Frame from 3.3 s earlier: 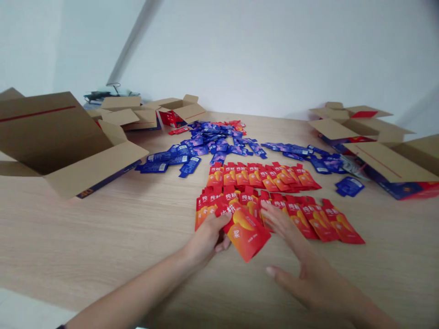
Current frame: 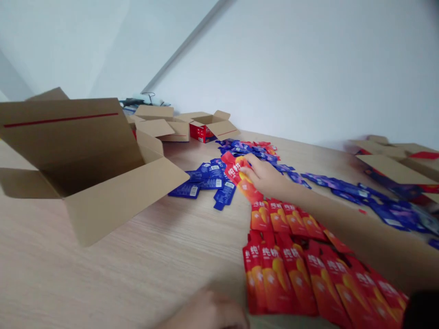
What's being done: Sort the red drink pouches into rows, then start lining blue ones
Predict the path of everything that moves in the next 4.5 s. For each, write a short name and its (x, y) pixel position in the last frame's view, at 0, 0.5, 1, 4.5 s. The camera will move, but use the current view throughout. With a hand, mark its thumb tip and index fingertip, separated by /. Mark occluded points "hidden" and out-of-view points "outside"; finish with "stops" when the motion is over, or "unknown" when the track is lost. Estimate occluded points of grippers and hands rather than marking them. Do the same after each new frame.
red drink pouch: (242, 179) outside outside hidden
left hand: outside outside (400, 315)/outside (245, 167)/(243, 163)
right hand: (242, 168)/(239, 165) outside/(356, 301) outside (271, 153)/(271, 152)

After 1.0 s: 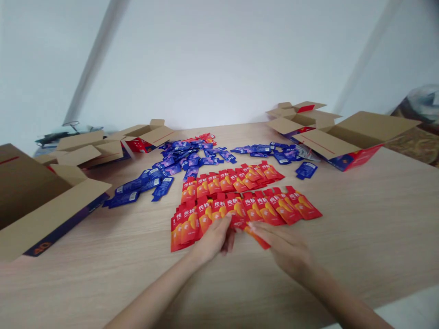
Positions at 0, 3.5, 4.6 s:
red drink pouch: hidden (205, 141) (243, 191)
left hand: (233, 213)/(234, 240) (181, 163)/(182, 160) unknown
right hand: (268, 236)/(250, 227) (204, 144)/(206, 142) (253, 199)/(236, 193)

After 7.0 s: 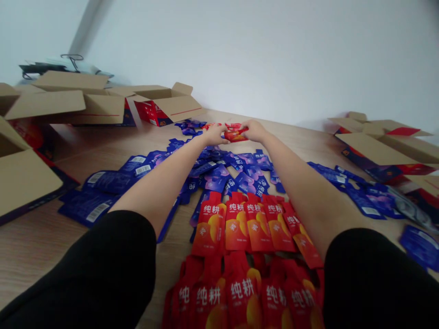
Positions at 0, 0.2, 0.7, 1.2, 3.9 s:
red drink pouch: (235, 134) (249, 123) outside outside hidden
left hand: (229, 144)/(227, 132) (246, 136)/(243, 139) (397, 318)/outside outside outside
right hand: (243, 133)/(239, 132) (259, 115)/(251, 115) outside/(391, 306) outside unknown

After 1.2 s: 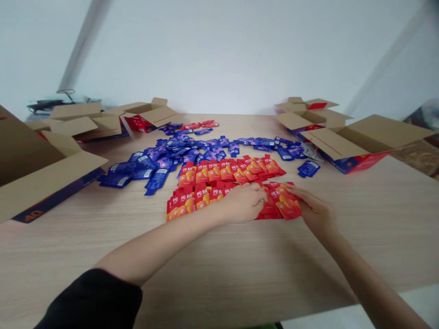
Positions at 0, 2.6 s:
left hand: (264, 202)/(265, 208) (137, 212)/(143, 223)

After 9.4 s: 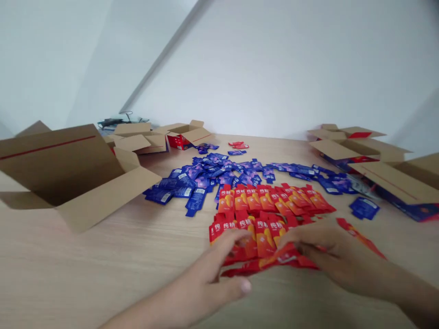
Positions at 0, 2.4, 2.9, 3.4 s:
red drink pouch: (241, 147) hidden hidden (279, 218)

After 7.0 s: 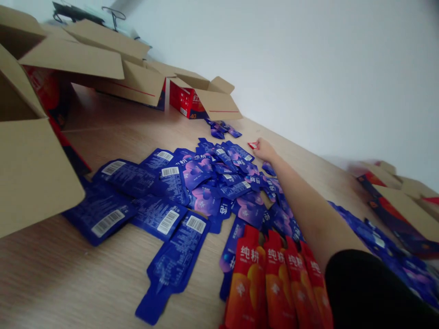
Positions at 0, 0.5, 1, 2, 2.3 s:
red drink pouch: (253, 145) (289, 182) hidden hidden outside
right hand: (250, 152)/(255, 146) (260, 150)/(264, 147) unknown

